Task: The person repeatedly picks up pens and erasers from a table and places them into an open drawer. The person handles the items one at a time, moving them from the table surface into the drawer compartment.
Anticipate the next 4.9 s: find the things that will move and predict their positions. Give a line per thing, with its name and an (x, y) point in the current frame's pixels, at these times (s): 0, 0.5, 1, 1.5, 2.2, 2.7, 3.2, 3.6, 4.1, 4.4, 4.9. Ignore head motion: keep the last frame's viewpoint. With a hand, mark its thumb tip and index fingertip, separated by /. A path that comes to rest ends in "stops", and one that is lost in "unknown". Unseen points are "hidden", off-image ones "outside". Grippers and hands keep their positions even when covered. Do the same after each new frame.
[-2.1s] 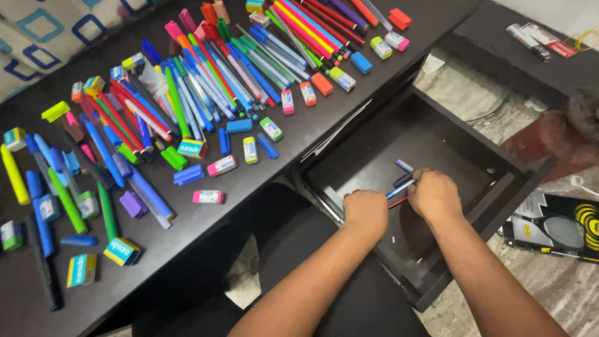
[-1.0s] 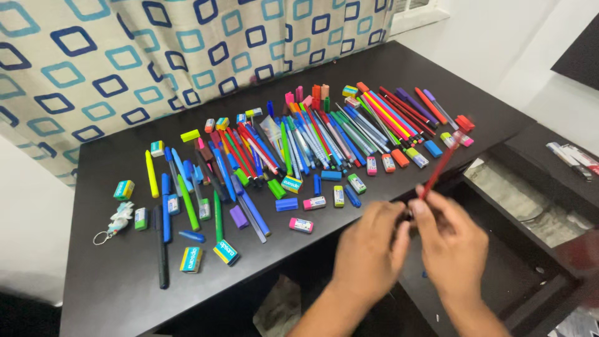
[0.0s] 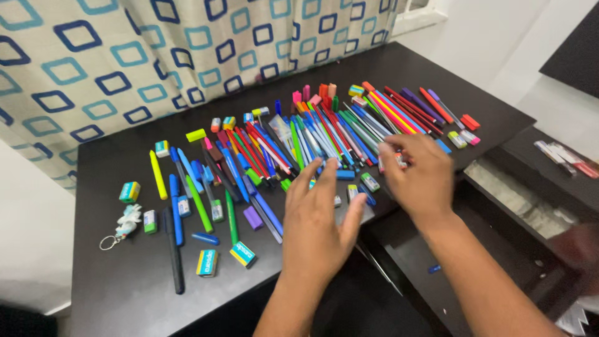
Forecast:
light blue pen: (480, 252) (480, 252) (480, 252) (480, 252) (475, 259) (474, 274) (521, 228) (401, 168) (299, 139) hidden hidden
left hand: (363, 198)/(330, 161) (467, 263)/(465, 238) (435, 270)/(436, 255) (428, 264)/(429, 263) (430, 263)/(430, 262) (438, 262)/(439, 261) (457, 244)/(459, 231) (333, 181)/(314, 140) (281, 177)/(225, 140) (282, 173)/(226, 142) (332, 188)/(311, 161)
right hand: (384, 146)/(390, 143) (501, 203)/(501, 202) (465, 247)/(465, 235) (456, 251)/(456, 242) (470, 251)/(478, 252) (466, 285)/(469, 281) (519, 247)/(506, 226) (419, 195)/(424, 182) (318, 153)/(330, 150) (310, 165)/(320, 160) (397, 166)/(401, 167)

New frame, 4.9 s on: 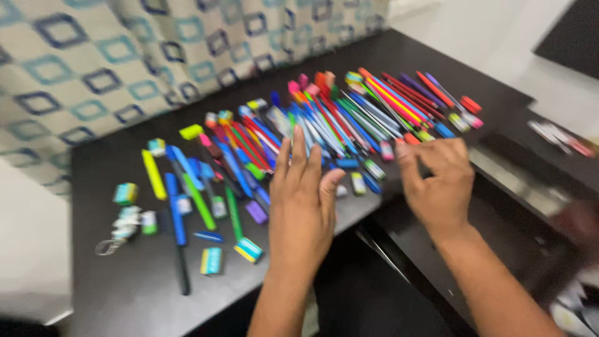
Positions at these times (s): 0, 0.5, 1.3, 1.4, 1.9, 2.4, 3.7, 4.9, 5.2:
dark wooden drawer: (473, 257) (473, 257) (473, 257) (473, 257) (473, 257) (473, 257) (473, 257) (439, 222) (426, 214)
purple and dark blue pen caps: (455, 232) (455, 232) (449, 245) (446, 244) (448, 241) (473, 204) hidden hidden hidden
left hand: (338, 173)/(315, 148) (461, 248)/(481, 198) (446, 260)/(442, 215) (444, 259)/(440, 214) (463, 245)/(464, 192) (178, 181)/(130, 133) (169, 187)/(119, 158) (160, 185)/(116, 159) (161, 185)/(117, 159)
right hand: (401, 150)/(404, 150) (478, 217)/(478, 203) (451, 253)/(449, 239) (451, 252)/(450, 238) (447, 249)/(450, 236) (464, 212)/(471, 205) (458, 201)/(459, 198) (412, 204)/(431, 184) (401, 191)/(423, 171)

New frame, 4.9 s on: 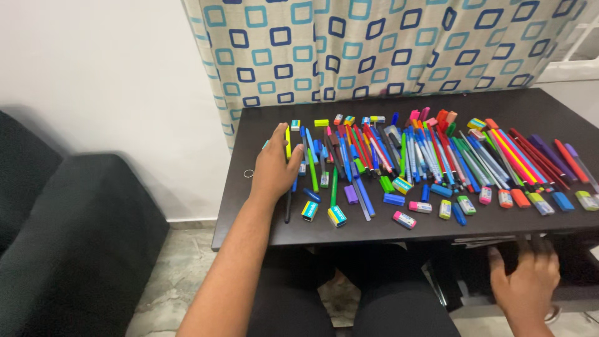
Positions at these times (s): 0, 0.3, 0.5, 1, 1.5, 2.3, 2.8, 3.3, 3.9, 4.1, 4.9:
dark wooden drawer: (515, 276) (504, 266) (500, 266) (494, 253) (504, 264) stops
white and teal figure keychain: (251, 172) (251, 172) (251, 172) (251, 172) (251, 172) (251, 172) (264, 162) (269, 166) stops
left hand: (301, 148)/(283, 123) (301, 149)/(283, 124) (300, 149)/(283, 124) (302, 148)/(284, 124) (304, 150)/(287, 125) (298, 149)/(281, 130) (256, 175)/(248, 157) (256, 181)/(258, 167) (252, 183)/(256, 165) (262, 186)/(257, 165) (259, 181)/(263, 160)
right hand: (491, 251)/(520, 242) (483, 237)/(516, 227) (483, 236)/(519, 228) (519, 241)/(561, 250) (480, 274)/(523, 294) (397, 180)/(405, 155) (389, 168)/(391, 156) (383, 176)/(386, 166) (382, 172)/(385, 166) stops

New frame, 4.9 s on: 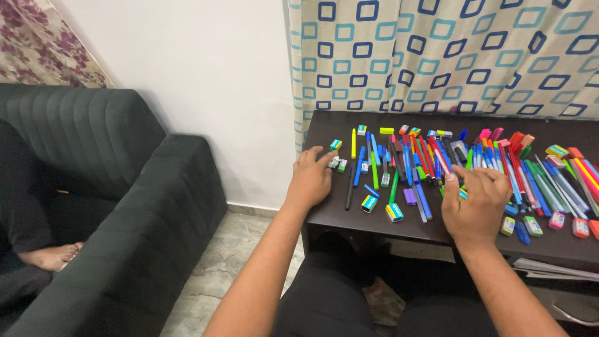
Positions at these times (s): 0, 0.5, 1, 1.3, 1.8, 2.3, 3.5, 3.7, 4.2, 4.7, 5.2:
left hand: (327, 171)/(334, 153) (325, 170)/(325, 158) (319, 161)/(315, 148) (320, 163)/(313, 149) (318, 163)/(310, 148) (318, 165)/(312, 148) (332, 174)/(327, 146) (331, 174)/(328, 149) (338, 161)/(325, 146) (334, 159)/(316, 134) (339, 159)/(321, 131)
right hand: (449, 177)/(454, 174) (449, 176)/(454, 173) (447, 177)/(453, 173) (447, 177)/(453, 174) (449, 178)/(455, 174) (448, 178)/(454, 174) (458, 178)/(467, 166) (458, 179)/(467, 167) (467, 178)/(506, 156) (519, 214)/(578, 197) (468, 271)/(516, 249)

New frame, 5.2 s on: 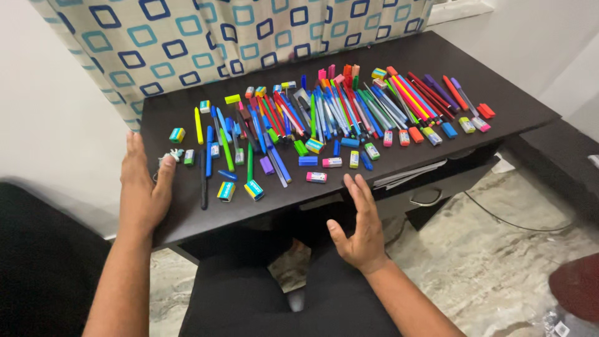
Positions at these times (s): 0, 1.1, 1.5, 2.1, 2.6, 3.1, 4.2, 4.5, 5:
teal and yellow Apsara eraser: (226, 191) (226, 191) (226, 191) (226, 191) (226, 191) (228, 192) (224, 203) stops
left hand: (170, 161)/(135, 136) (186, 172)/(152, 143) (184, 174)/(153, 144) (187, 177)/(171, 159) (188, 179)/(164, 151) (189, 179)/(166, 152) (179, 177)/(152, 151) (179, 182)/(154, 154) (183, 224)/(164, 216)
right hand: (329, 221)/(353, 186) (325, 217)/(338, 191) (323, 219)/(336, 193) (319, 220)/(333, 194) (296, 209)/(312, 184) (219, 205)/(221, 187) (265, 219)/(266, 206) (277, 227)/(270, 208) (271, 230)/(268, 206)

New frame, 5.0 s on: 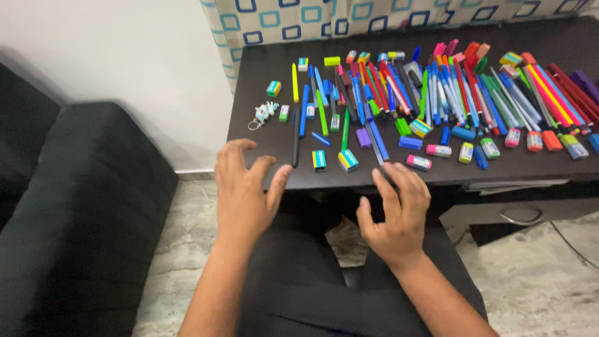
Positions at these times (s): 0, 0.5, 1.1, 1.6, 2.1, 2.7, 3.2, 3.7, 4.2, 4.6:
dark wooden drawer: (519, 212) (519, 212) (519, 212) (519, 212) (519, 212) (519, 212) (532, 206) (537, 218) (556, 247) (556, 247)
left hand: (286, 170)/(270, 157) (289, 160)/(272, 164) (292, 125)/(255, 86) (300, 127)/(272, 94) (299, 129)/(275, 105) stops
right hand: (366, 200)/(374, 174) (365, 199)/(369, 174) (365, 203)/(369, 175) (410, 177)/(414, 160) (406, 180)/(404, 169) (457, 228)/(471, 207) (496, 246)/(526, 218) (509, 280)/(540, 250) (579, 272)/(587, 264) (503, 256)/(512, 246)

